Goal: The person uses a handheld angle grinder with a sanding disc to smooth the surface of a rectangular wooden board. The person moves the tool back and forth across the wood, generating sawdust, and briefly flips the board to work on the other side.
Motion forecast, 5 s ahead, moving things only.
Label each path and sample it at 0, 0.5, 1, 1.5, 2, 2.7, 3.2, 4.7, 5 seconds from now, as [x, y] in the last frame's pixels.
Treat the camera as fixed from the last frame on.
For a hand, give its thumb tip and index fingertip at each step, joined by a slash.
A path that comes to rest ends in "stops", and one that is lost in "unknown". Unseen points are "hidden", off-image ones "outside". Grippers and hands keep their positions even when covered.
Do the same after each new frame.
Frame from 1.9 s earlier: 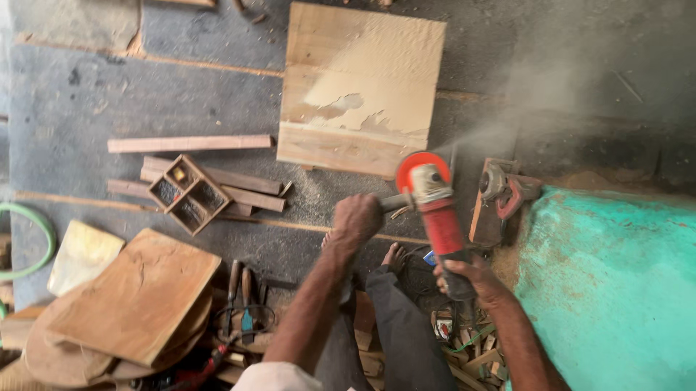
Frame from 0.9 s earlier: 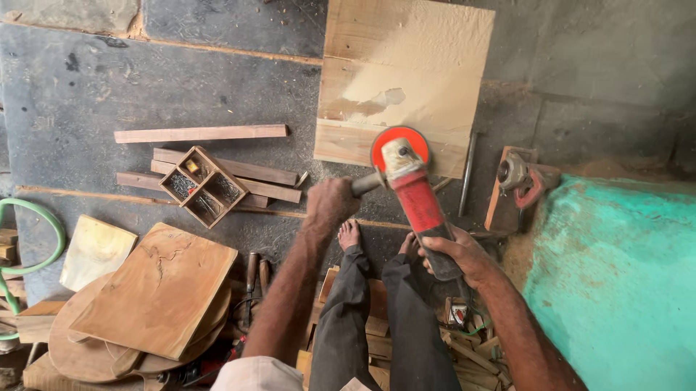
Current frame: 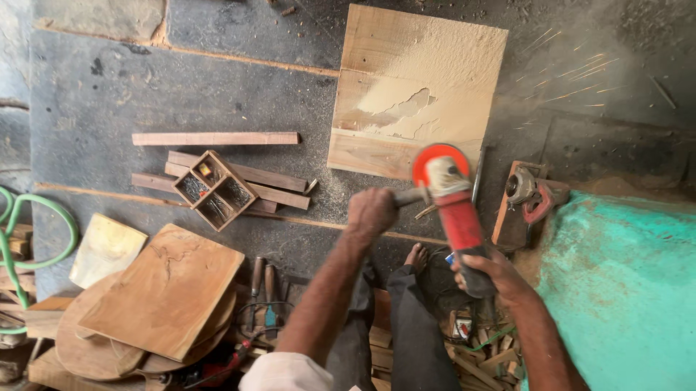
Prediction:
red angle grinder with orange disc: [456, 214] [367, 176] [469, 214] [380, 188] [456, 206] [475, 207] [470, 233] [384, 181] [479, 195]
left hand: [392, 194]/[390, 201] [313, 183]/[306, 180] [405, 198]/[396, 206] [325, 186]/[323, 188] [395, 204]/[386, 203] [412, 204]/[405, 207] [408, 213]/[399, 223] [332, 184]/[326, 185] [420, 198]/[408, 202]
right hand: [467, 257]/[457, 250] [387, 220]/[381, 215] [478, 259]/[466, 253] [401, 233]/[393, 223] [480, 251]/[465, 244] [500, 254]/[486, 247] [489, 282]/[475, 273] [412, 225]/[404, 217] [504, 239]/[491, 235]

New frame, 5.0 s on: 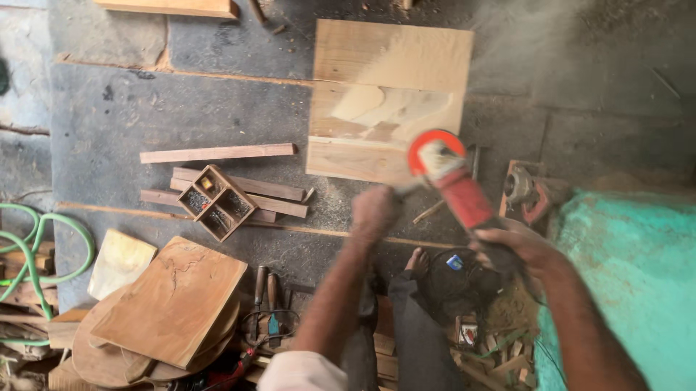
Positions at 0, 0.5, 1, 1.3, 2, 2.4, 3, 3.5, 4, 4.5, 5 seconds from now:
red angle grinder with orange disc: [459, 191] [380, 172] [449, 202] [376, 175] [477, 203] [423, 186] [418, 179] [468, 202] [383, 183] [412, 190] [431, 203]
left hand: [402, 198]/[391, 202] [330, 179]/[323, 190] [389, 195]/[382, 204] [325, 175]/[314, 182] [412, 202]/[407, 208] [371, 194]/[365, 195] [366, 195]/[361, 191] [405, 204]/[399, 206] [331, 190]/[332, 191] [360, 193]/[355, 197] [373, 195]/[361, 207]
right hand: [482, 233]/[474, 231] [401, 209]/[398, 203] [464, 241]/[458, 243] [388, 215]/[385, 211] [497, 238]/[486, 235] [449, 223]/[443, 220] [443, 214]/[437, 211] [483, 236]/[476, 236] [397, 221]/[396, 221] [426, 231]/[425, 230] [448, 247]/[439, 245]

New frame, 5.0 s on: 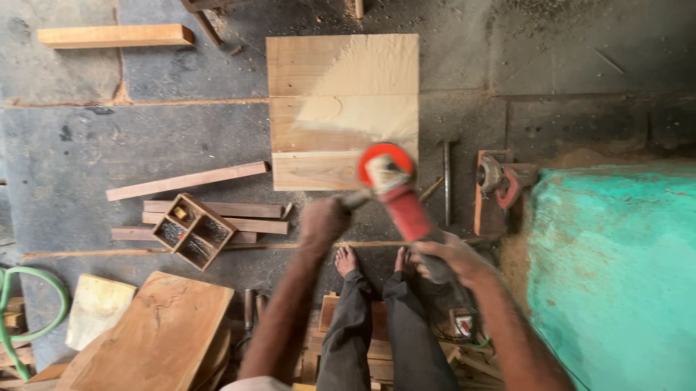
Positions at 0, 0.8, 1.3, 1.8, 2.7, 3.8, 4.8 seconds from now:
red angle grinder with orange disc: [401, 204] [439, 207] [485, 251] [547, 245] [506, 246] [498, 243] [355, 167]
square pale wooden board: [345, 113] [345, 113] [345, 113] [345, 113] [345, 167] [339, 163] [357, 160]
left hand: [345, 204]/[335, 218] [379, 206]/[374, 218] [391, 204]/[381, 201] [339, 180]/[327, 198] [300, 192]/[304, 195] [292, 118]/[282, 132] [309, 194]/[305, 196]
right hand: [421, 246]/[414, 245] [467, 244]/[457, 241] [508, 297]/[489, 301] [554, 302]/[525, 285] [519, 308]/[491, 298] [488, 296]/[469, 280] [385, 191]/[385, 192]

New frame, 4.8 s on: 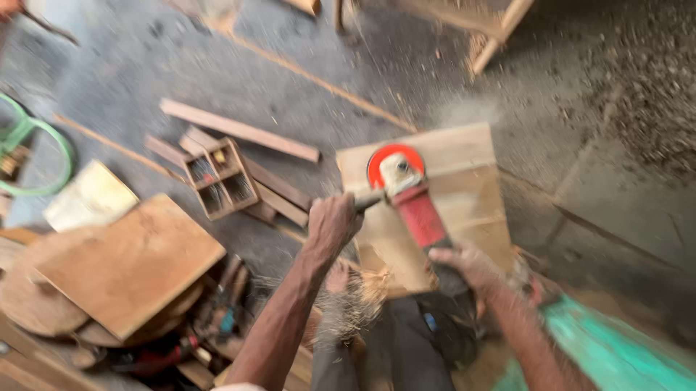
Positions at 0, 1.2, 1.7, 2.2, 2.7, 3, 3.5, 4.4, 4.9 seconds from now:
red angle grinder with orange disc: [414, 211] [439, 181] [419, 188] [449, 196] [421, 213] [405, 212] [410, 206] [431, 208] [413, 213]
left hand: [355, 210]/[350, 210] [390, 202]/[384, 201] [370, 214]/[362, 219] [397, 219]/[388, 219] [370, 234]/[361, 232] [358, 230]/[349, 226] [361, 224]/[357, 223] [382, 226]/[374, 228] [362, 230]/[357, 229]
right hand: [434, 250]/[430, 248] [471, 213]/[469, 216] [449, 220]/[450, 221] [482, 232]/[479, 234] [446, 248]/[445, 247] [433, 248]/[433, 248] [433, 248]/[432, 248] [464, 246]/[459, 241] [441, 249]/[438, 248]

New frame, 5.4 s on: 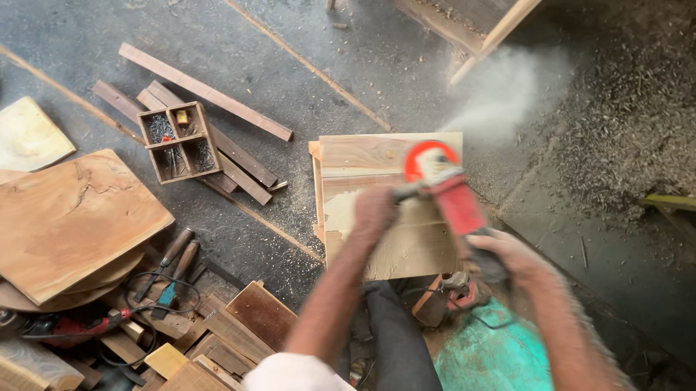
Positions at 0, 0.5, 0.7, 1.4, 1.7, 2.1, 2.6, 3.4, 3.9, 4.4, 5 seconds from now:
red angle grinder with orange disc: [452, 202] [368, 180] [364, 175] [387, 173] [386, 177] [410, 183] [349, 185] [379, 179] [368, 173] [359, 185] [378, 209]
left hand: [394, 199]/[391, 202] [316, 190]/[312, 188] [316, 189]/[307, 188] [339, 186]/[332, 184] [333, 191]/[326, 188] [355, 191]/[348, 190] [301, 203]/[295, 196] [330, 193]/[322, 192] [315, 188]/[311, 183] [309, 194]/[303, 190] [328, 221]/[320, 217]
right hand: [473, 239]/[467, 242] [391, 219]/[388, 219] [388, 211]/[387, 212] [412, 209]/[409, 213] [405, 209]/[401, 210] [432, 217]/[426, 218] [373, 223]/[370, 223] [406, 214]/[404, 216] [393, 209]/[391, 211] [383, 221]/[383, 223] [395, 247]/[393, 247]

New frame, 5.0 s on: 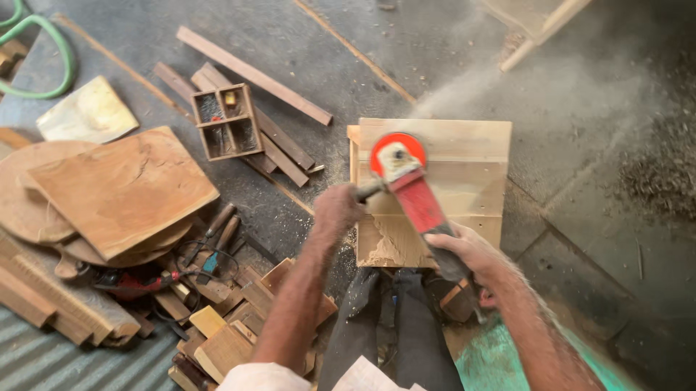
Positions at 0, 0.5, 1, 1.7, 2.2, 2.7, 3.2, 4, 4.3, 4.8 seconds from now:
red angle grinder with orange disc: [414, 197] [409, 195] [456, 201] [413, 207] [448, 198] [478, 174] [440, 169] [414, 189] [408, 171] [504, 177]
left hand: [363, 205]/[356, 200] [352, 196]/[349, 192] [402, 195]/[395, 197] [359, 203]/[354, 201] [390, 190]/[382, 195] [420, 180]/[417, 175] [387, 179]/[377, 177] [357, 192]/[352, 192] [358, 172]/[354, 170] [443, 174]/[435, 171]
right hand: [429, 236]/[427, 236] [420, 233]/[418, 233] [472, 244]/[467, 245] [429, 247]/[426, 247] [463, 241]/[457, 239] [501, 215]/[493, 214] [466, 203]/[457, 202] [429, 221]/[427, 223] [428, 207]/[425, 210] [525, 217]/[515, 218]

